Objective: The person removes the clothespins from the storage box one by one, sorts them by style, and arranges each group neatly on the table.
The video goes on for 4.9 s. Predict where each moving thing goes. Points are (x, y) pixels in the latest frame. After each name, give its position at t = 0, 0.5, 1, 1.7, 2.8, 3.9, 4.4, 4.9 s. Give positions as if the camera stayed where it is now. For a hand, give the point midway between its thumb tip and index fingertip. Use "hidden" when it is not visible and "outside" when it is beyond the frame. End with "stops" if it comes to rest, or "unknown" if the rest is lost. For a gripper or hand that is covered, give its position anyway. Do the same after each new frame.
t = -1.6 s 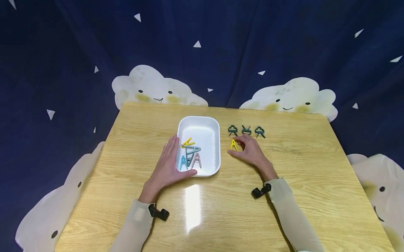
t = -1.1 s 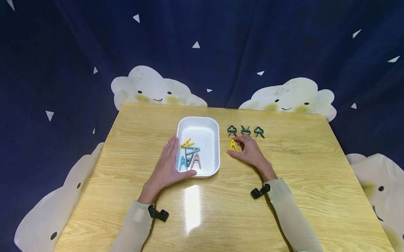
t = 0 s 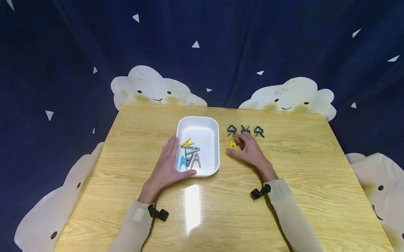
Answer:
right hand: (231, 144) (221, 139) (203, 140) (193, 140) (195, 144) stops

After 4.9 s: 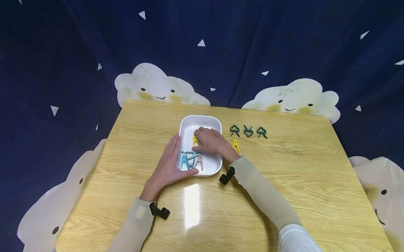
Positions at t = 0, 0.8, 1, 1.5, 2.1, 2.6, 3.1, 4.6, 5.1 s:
yellow clothespin: (195, 141) (197, 140) (198, 139) (205, 134) (217, 133) (226, 135) (236, 136) (252, 145) (251, 145)
right hand: (197, 145) (196, 141) (198, 140) (204, 135) (216, 134) (224, 136) (236, 136) (250, 146) (250, 147)

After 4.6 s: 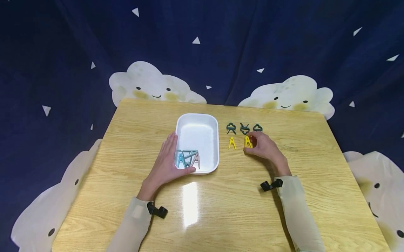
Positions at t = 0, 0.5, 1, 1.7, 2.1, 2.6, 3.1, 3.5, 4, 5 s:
right hand: (247, 143) (246, 144) (246, 144) (247, 140) (240, 137) (224, 138) (197, 150) (187, 158) (182, 162) (182, 162)

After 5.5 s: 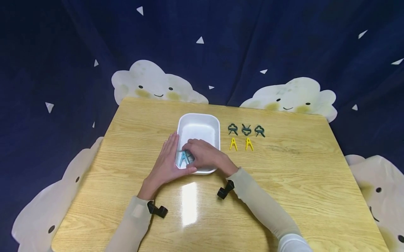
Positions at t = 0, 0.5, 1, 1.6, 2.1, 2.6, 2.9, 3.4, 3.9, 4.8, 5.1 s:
light blue clothespin: (184, 157) (189, 154) (201, 145) (221, 140) (239, 142) (254, 143) (260, 143) stops
right hand: (186, 160) (193, 155) (204, 147) (224, 142) (241, 143) (256, 143) (262, 144) (263, 146) (264, 146) (268, 143) (274, 134)

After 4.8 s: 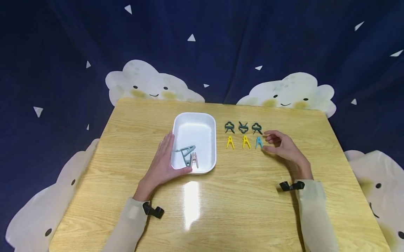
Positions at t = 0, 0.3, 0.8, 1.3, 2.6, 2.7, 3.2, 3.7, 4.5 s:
pale pink clothespin: (194, 159) (194, 159) (194, 159) (194, 159) (193, 159) (193, 159) (194, 156) (197, 154) (205, 152)
right hand: (265, 141) (271, 131) (235, 141) (200, 154) (196, 161) (196, 161) (196, 158) (200, 155) (209, 153)

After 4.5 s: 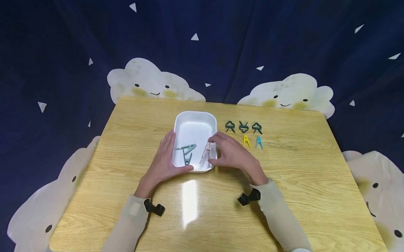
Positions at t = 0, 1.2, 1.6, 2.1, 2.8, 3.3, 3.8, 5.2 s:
pale pink clothespin: (206, 150) (230, 164) stops
right hand: (210, 152) (232, 165) (233, 165) (232, 165) (233, 164) (231, 159) (214, 159) (189, 146)

